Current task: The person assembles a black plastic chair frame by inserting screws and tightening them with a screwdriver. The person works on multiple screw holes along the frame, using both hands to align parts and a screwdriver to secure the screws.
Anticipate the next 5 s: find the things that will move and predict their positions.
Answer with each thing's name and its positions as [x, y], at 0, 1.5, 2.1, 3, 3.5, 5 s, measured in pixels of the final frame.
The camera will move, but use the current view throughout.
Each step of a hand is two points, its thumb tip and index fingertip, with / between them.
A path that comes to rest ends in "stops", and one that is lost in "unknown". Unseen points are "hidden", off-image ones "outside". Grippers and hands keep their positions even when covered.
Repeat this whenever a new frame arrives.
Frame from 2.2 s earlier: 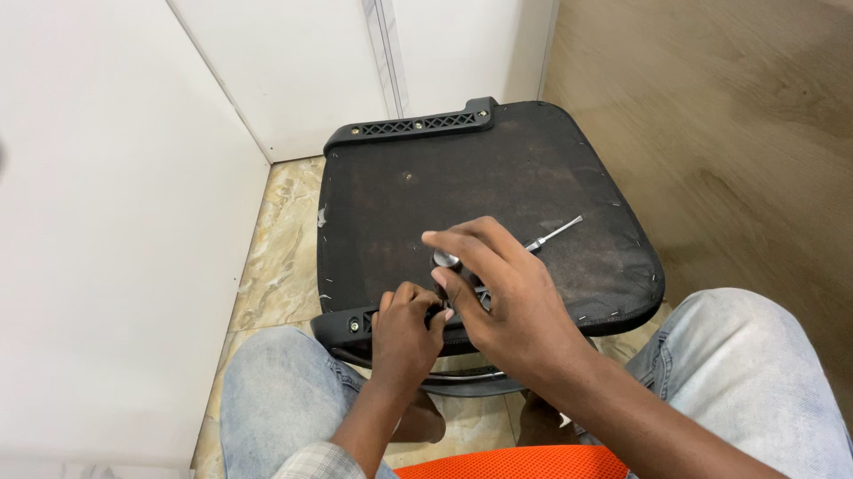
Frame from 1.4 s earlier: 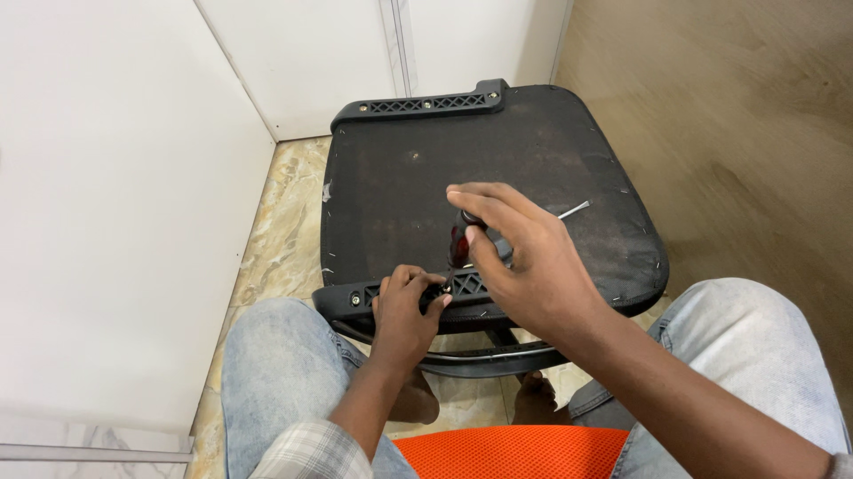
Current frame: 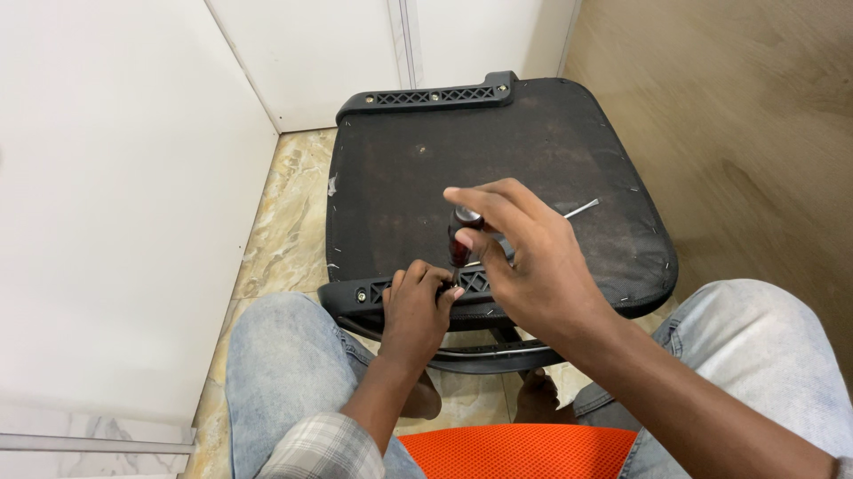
right hand: [465, 239]/[450, 200] [462, 241]/[451, 202] [461, 241]/[447, 198] [460, 260]/[456, 215] [465, 238]/[462, 215] [471, 231]/[462, 184]

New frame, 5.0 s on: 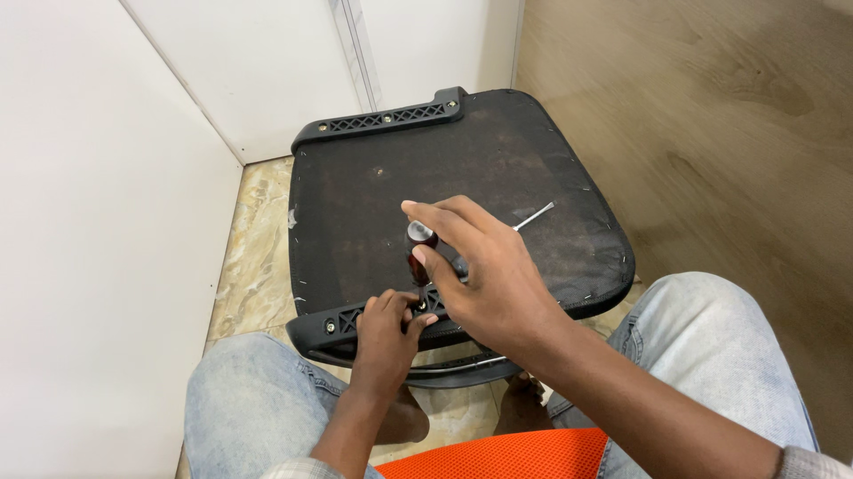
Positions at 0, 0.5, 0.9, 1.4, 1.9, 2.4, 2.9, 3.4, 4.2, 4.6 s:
red and black screwdriver: [420, 265] [414, 267] [405, 260] [407, 265] [408, 265] [403, 260] [408, 265] [412, 258] [407, 272] [406, 265]
right hand: [420, 256]/[407, 211] [414, 259]/[397, 220] [396, 269]/[384, 239] [396, 278]/[390, 242] [404, 257]/[388, 222] [387, 271]/[382, 240] [408, 259]/[390, 227] [398, 271]/[393, 231] [399, 261]/[379, 236] [388, 281]/[389, 240]

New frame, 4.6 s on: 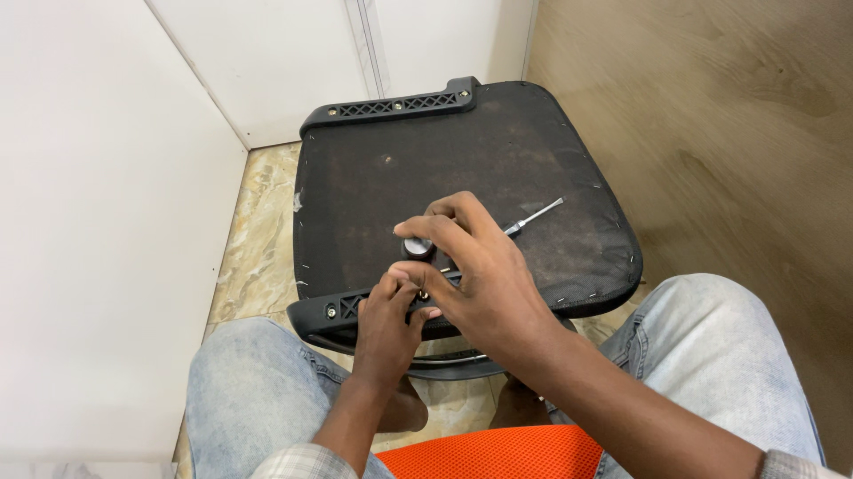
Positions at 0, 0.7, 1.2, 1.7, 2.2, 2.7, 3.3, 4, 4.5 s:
red and black screwdriver: [418, 257] [422, 264] [486, 223] [563, 166] [574, 223] [549, 229] [518, 257] [503, 267] [501, 273]
left hand: [436, 311]/[423, 288] [428, 297]/[417, 291] [428, 294]/[417, 294] [432, 294]/[420, 289] [436, 291]/[420, 291] [439, 288]/[421, 286] [428, 303]/[439, 296] [434, 282]/[430, 286] [438, 286]/[429, 281]
right hand: [400, 272]/[401, 230] [418, 258]/[407, 219] [506, 189]/[513, 157] [604, 208]/[580, 225] [583, 278]/[584, 275] [564, 282]/[572, 270] [545, 298]/[554, 283] [535, 304]/[542, 284] [534, 310]/[540, 287]

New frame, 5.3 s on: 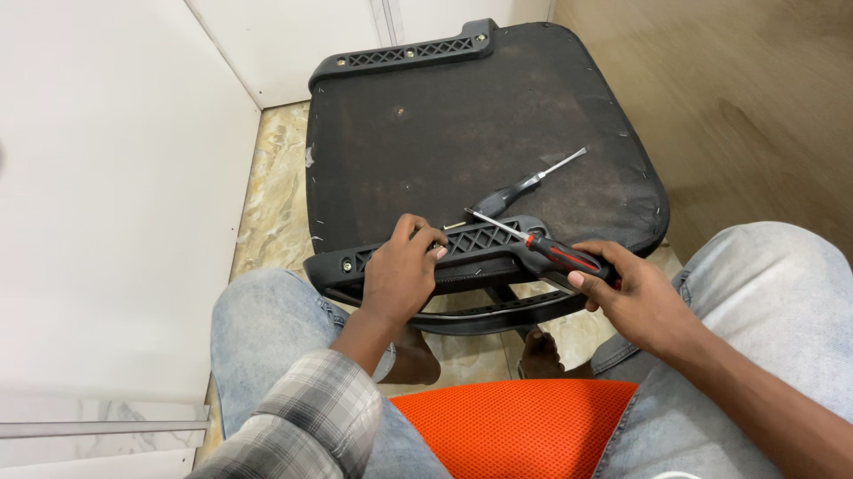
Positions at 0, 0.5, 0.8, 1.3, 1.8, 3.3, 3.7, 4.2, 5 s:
red and black screwdriver: [536, 242] [535, 250] [536, 249] [532, 252] [532, 253] [530, 259] stops
right hand: [569, 275]/[577, 253] [568, 282]/[568, 259] [570, 280]/[568, 257] [567, 283]/[567, 258] [562, 283]/[565, 259] [560, 289]/[566, 263] stops

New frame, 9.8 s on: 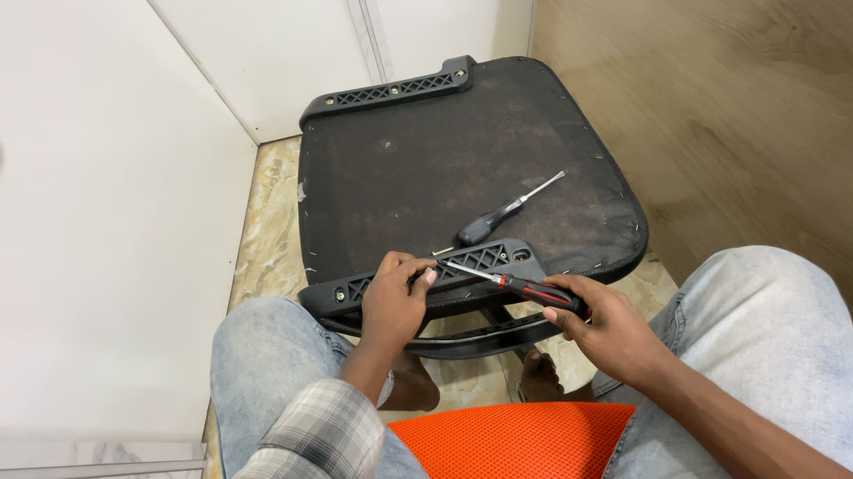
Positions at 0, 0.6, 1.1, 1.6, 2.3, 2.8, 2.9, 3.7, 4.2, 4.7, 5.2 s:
red and black screwdriver: [510, 283] [509, 280] [508, 279] [517, 275] [532, 250] [534, 248] [533, 251] [508, 251] [512, 251] [512, 258] [564, 238]
silver screw: [428, 271] [424, 268] [423, 269] [426, 268] [426, 265] [428, 271] [431, 269] [424, 271] [405, 256] [410, 239] [409, 250]
left hand: [437, 272]/[434, 262] [437, 271]/[420, 275] [435, 271]/[418, 275] [439, 267]/[420, 270] [439, 266]/[431, 262] [438, 269]/[432, 268] [440, 270]/[427, 272] [442, 278]/[418, 277] [416, 251]/[399, 265] [409, 245]/[401, 230] [405, 281]/[390, 266]
right hand: [539, 310]/[545, 285] [540, 307]/[542, 282] [539, 307]/[542, 282] [551, 305]/[550, 273] [565, 287]/[570, 259] [565, 284]/[569, 260] [564, 287]/[568, 262] [541, 289]/[546, 261] [544, 288]/[547, 262] [545, 292]/[546, 269] [612, 233]/[614, 248]

